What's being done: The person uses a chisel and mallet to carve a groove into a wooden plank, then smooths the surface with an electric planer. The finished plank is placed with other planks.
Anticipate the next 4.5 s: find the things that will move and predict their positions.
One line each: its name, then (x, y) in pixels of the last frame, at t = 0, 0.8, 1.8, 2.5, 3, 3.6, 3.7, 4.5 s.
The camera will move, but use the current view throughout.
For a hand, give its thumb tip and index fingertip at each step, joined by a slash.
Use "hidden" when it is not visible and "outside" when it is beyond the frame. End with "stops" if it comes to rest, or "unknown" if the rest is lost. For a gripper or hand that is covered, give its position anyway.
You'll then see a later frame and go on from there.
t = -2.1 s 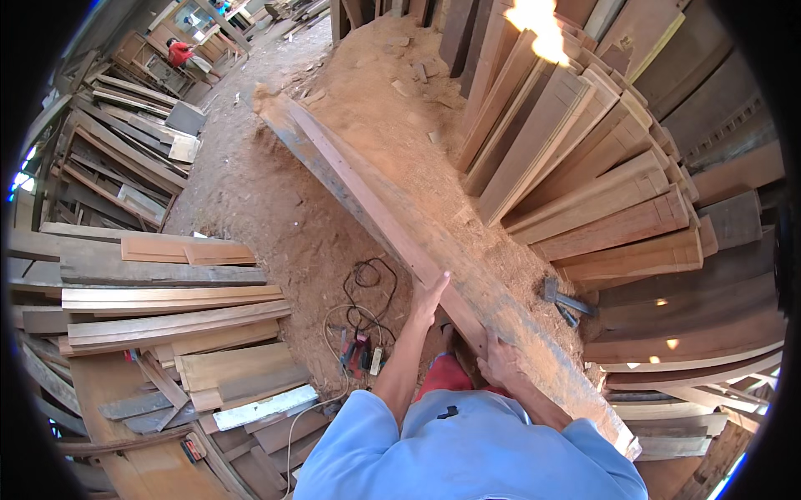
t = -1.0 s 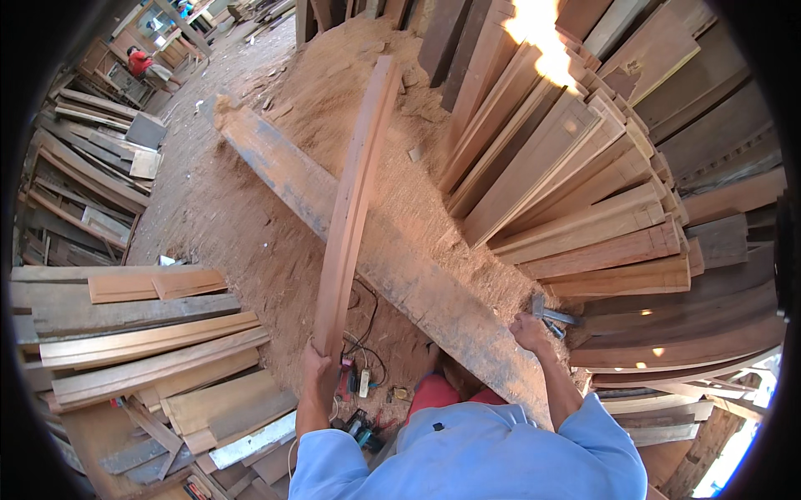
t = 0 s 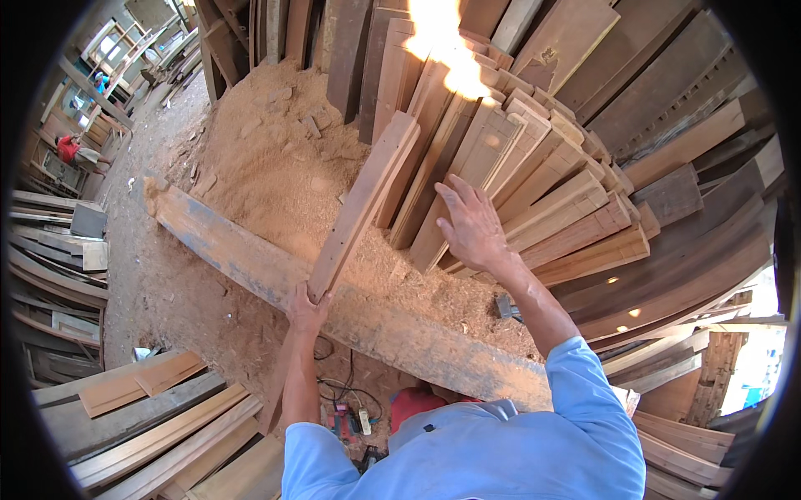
long reddish wooden plank: (330, 262) (355, 308) (340, 303) (321, 318) (296, 298) (290, 299) (294, 290) (288, 303)
left hand: (331, 294)/(309, 286) (349, 331)/(335, 314) (356, 325)/(316, 320) (367, 353)/(358, 353) (328, 330)/(322, 323) (376, 335)/(334, 348) (380, 333)/(337, 349) (361, 334)/(326, 347)
right hand: (445, 221)/(444, 183) (453, 273)/(447, 244) (475, 347)/(480, 317) (469, 399)/(476, 354) (439, 389)/(446, 345) (474, 373)/(479, 358) (481, 375)/(487, 360) (528, 332)/(531, 320)

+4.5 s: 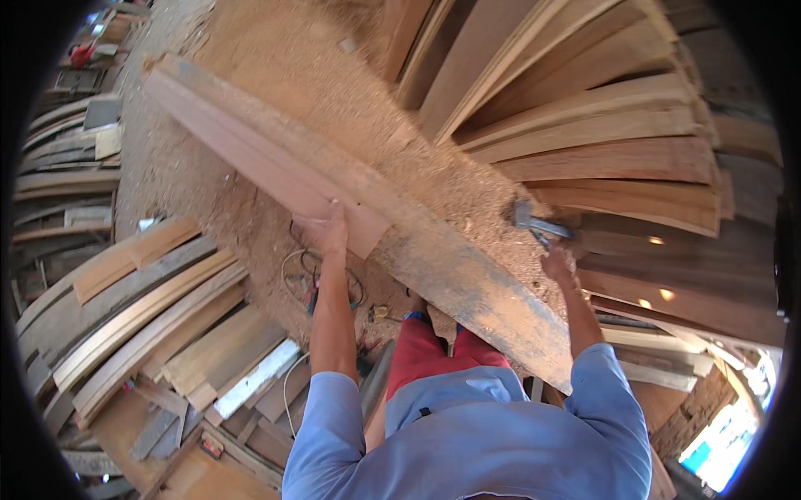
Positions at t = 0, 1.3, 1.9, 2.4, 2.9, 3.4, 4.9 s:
long reddish wooden plank: (269, 160) (268, 172) (277, 149) (240, 147) stops
dark metal-headed mallet: (538, 224) (536, 244) (509, 282) (440, 287) (481, 238) (484, 226) (621, 164)
wooden-handled chisel: (543, 241) (547, 262) (501, 302) (363, 337) (376, 360) (364, 372) (313, 300)
left hand: (335, 202)/(294, 213) (332, 206)/(292, 213) (360, 226)/(314, 213) (389, 328)/(376, 314) (397, 362)/(395, 355) (393, 372)/(389, 352) (328, 300)/(324, 294)
right hand: (543, 257)/(550, 243) (533, 250)/(540, 240) (496, 249)/(495, 256) (428, 256)/(427, 265) (472, 250)/(488, 239) (477, 246)/(492, 232) (630, 109)/(619, 98)

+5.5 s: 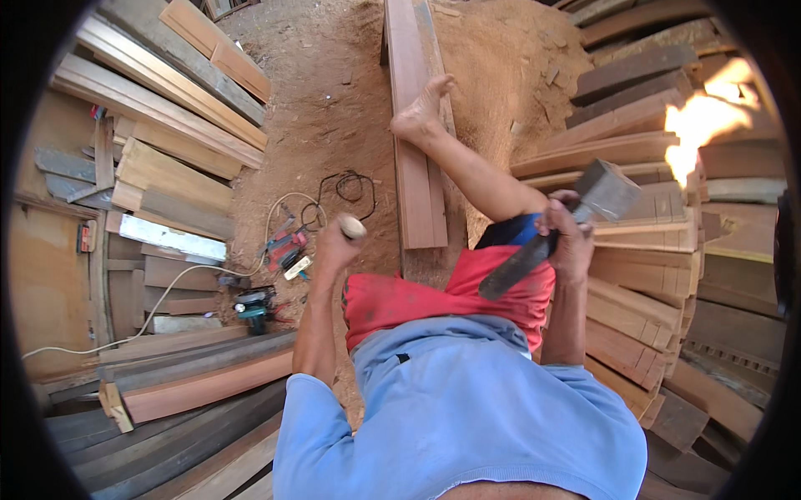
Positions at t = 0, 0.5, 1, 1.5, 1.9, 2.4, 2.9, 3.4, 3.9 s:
dark metal-headed mallet: (563, 221) (528, 261) (576, 235) (596, 217) (618, 212) (615, 210) (619, 213) (625, 213) (633, 209)
wooden-handled chisel: (349, 230) (407, 192) (428, 184) (431, 192) (431, 191) (431, 190) (442, 192) (443, 194) (435, 190)
left hand: (360, 235)/(354, 222) (426, 165)/(417, 161) (443, 169)/(436, 162) (449, 173)/(439, 173) (452, 174)/(440, 174) (452, 173)/(441, 173) (459, 175)/(453, 173) (462, 179)/(454, 178) (451, 174)/(445, 173)
right hand: (554, 203)/(557, 200) (495, 275)/(500, 263) (539, 236)/(547, 226) (550, 220)/(557, 207) (574, 206)/(582, 193) (571, 206)/(578, 193) (574, 207)/(580, 193) (584, 199)/(589, 185) (587, 192)/(592, 177)

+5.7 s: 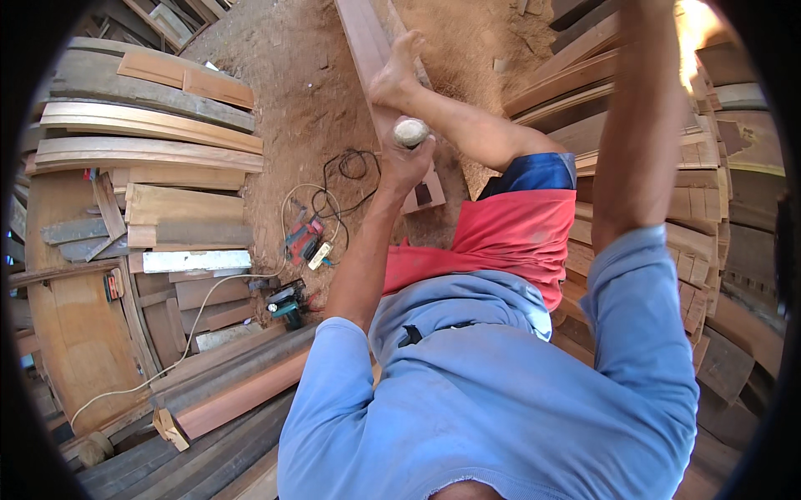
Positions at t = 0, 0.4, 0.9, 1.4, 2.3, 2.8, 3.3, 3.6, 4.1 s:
dark metal-headed mallet: hidden (527, 46) (642, 87) (652, 99) (685, 99) (456, 132) (457, 128) (458, 125) (606, 87)
wooden-handled chisel: (413, 150) (422, 173) (388, 161) (407, 158) (400, 159) (401, 159) (412, 157) (414, 182) (393, 162)
left hand: (427, 138)/(422, 137) (439, 167)/(435, 165) (404, 139)/(391, 142) (426, 140)/(414, 139) (415, 136)/(405, 141) (422, 145)/(412, 145) (427, 147)/(419, 146) (432, 167)/(421, 165) (412, 140)/(401, 146)

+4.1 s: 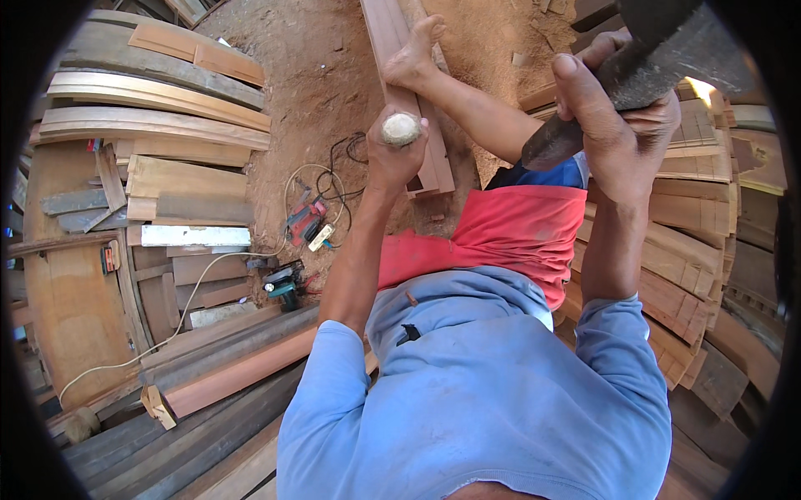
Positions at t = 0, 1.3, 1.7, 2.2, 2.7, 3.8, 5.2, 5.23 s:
dark metal-headed mallet: (632, 77) (647, 70) (533, 51) (550, 25) (473, 30) (569, 88) (596, 110) (596, 110)
left hand: (425, 123)/(413, 127) (431, 124)/(420, 128) (432, 124)/(419, 128) (432, 125)/(421, 129) (432, 131)/(420, 133) (416, 125)/(404, 128) (433, 137)/(420, 137) (433, 137)/(420, 137)
right hand: (559, 56)/(573, 65) (576, 49)/(591, 49) (478, 73)/(489, 65) outside (460, 58)/(464, 37) (512, 101)/(534, 99) (535, 111)/(552, 114) (536, 112)/(553, 115)

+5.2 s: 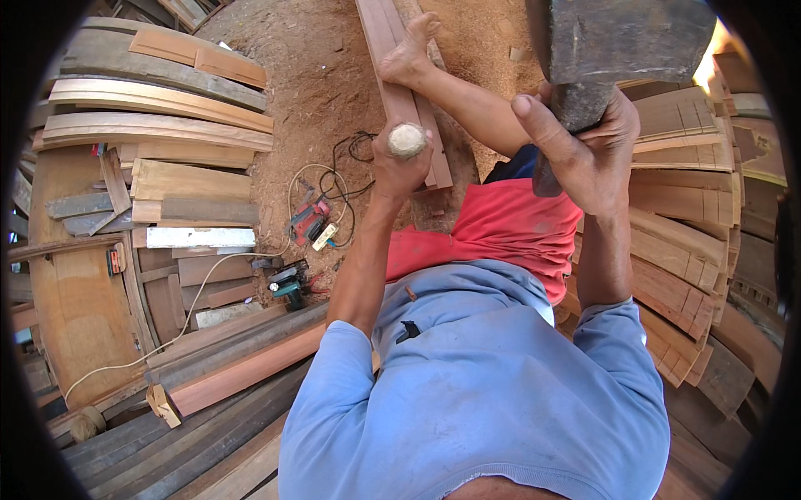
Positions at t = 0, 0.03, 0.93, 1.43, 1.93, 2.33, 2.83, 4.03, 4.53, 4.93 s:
dark metal-headed mallet: (583, 94) (583, 94) (588, 98) (590, 102) (588, 104) (587, 102) (580, 106) (556, 96) (569, 94) (460, 143)
wooden-handled chisel: (408, 147) (407, 148) (402, 146) (403, 151) (401, 151) (400, 152) (402, 159) (396, 150) (397, 148) (409, 172)
left hand: (428, 132)/(415, 133) (428, 132)/(415, 133) (422, 130)/(408, 134) (425, 134)/(409, 138) (424, 134)/(408, 137) (424, 135)/(407, 138) (426, 143)/(409, 143) (420, 134)/(404, 136) (419, 132)/(404, 135) (438, 150)/(425, 144)
right hand: (520, 99)/(538, 101) (520, 99)/(539, 101) (524, 102)/(539, 104) (522, 104)/(536, 108) (518, 107)/(535, 107) (519, 106)/(534, 109) (510, 114)/(529, 109) (490, 103)/(500, 90) (501, 101)/(517, 95) (469, 146)/(468, 117)

